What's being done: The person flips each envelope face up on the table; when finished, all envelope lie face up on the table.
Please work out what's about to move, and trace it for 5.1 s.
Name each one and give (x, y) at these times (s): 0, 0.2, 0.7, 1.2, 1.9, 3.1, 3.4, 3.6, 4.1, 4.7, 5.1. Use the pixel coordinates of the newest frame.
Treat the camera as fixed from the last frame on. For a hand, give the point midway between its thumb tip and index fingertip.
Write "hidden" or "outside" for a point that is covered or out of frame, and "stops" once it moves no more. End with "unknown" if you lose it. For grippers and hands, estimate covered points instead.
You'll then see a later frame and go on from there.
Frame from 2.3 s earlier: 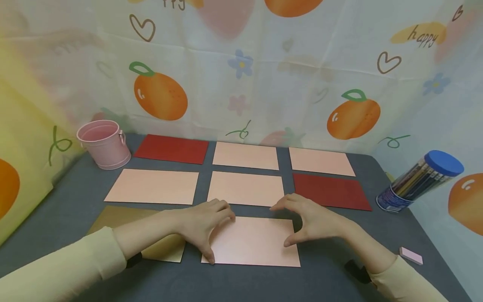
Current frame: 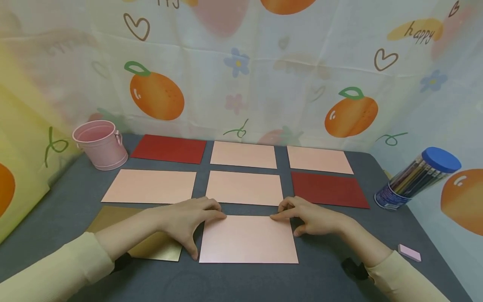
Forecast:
pink envelope: (248, 238) (248, 238) (249, 238) (250, 236) (249, 216) (247, 227) (246, 234) stops
left hand: (210, 236) (211, 237) (210, 238) (209, 237) (206, 222) (216, 213) (212, 217) (211, 220) (211, 222) (210, 222) (184, 213)
right hand: (277, 227) (277, 228) (277, 229) (277, 232) (278, 215) (276, 214) (273, 220) (274, 222) (274, 223) (274, 225) (260, 216)

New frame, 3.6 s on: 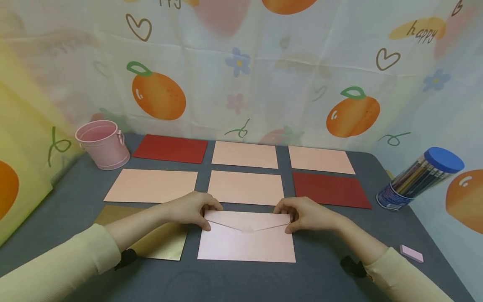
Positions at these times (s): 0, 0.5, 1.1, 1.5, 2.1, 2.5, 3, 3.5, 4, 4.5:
left hand: (212, 219) (212, 221) (211, 221) (185, 213) (110, 201) (104, 204) (103, 207) stops
right hand: (275, 222) (275, 223) (275, 224) (261, 216) (211, 209) (186, 217) (174, 238) (171, 247) (169, 248) (166, 246)

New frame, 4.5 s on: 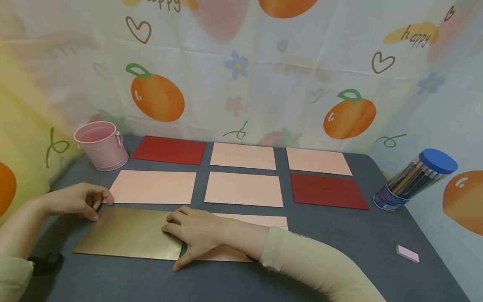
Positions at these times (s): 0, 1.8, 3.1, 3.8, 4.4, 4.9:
gold envelope: (136, 232) (141, 218) (132, 236) stops
left hand: (101, 211) (96, 208) (98, 211) (99, 210) (102, 201) (107, 181)
right hand: (164, 247) (172, 203) (176, 216) (178, 215) (176, 208) (178, 187)

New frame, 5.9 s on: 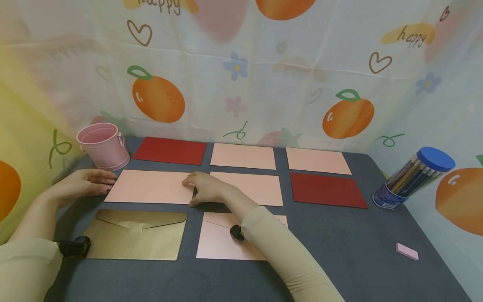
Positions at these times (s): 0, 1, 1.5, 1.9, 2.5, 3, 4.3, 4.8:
pink envelope: (152, 187) (150, 183) (150, 175) (153, 178) (151, 188) stops
left hand: (111, 183) (112, 178) (108, 175) (112, 174) (113, 184) (114, 181) (149, 173) (194, 177)
right hand: (182, 193) (181, 193) (180, 169) (189, 166) (188, 178) (188, 181) (192, 172) (232, 168)

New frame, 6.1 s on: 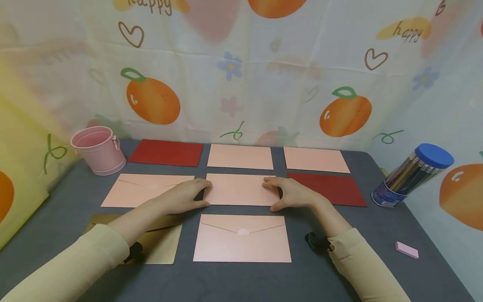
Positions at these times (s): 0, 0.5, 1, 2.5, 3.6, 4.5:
left hand: (206, 196) (202, 199) (205, 190) (203, 182) (202, 188) (242, 173)
right hand: (262, 195) (263, 194) (260, 192) (267, 182) (265, 186) (281, 176)

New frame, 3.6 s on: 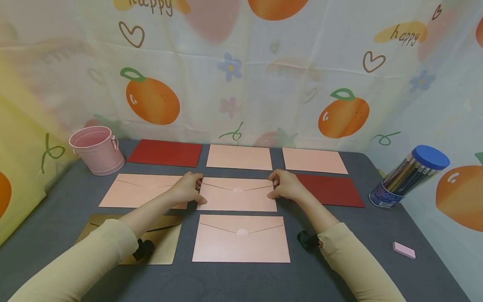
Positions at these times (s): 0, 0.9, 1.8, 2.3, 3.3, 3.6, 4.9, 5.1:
left hand: (201, 188) (242, 174) (295, 185) (290, 189) (287, 188) (292, 187) (287, 189) (288, 196)
right hand: (264, 187) (280, 176) (336, 188) (338, 193) (335, 197) (334, 196) (335, 182) (335, 184)

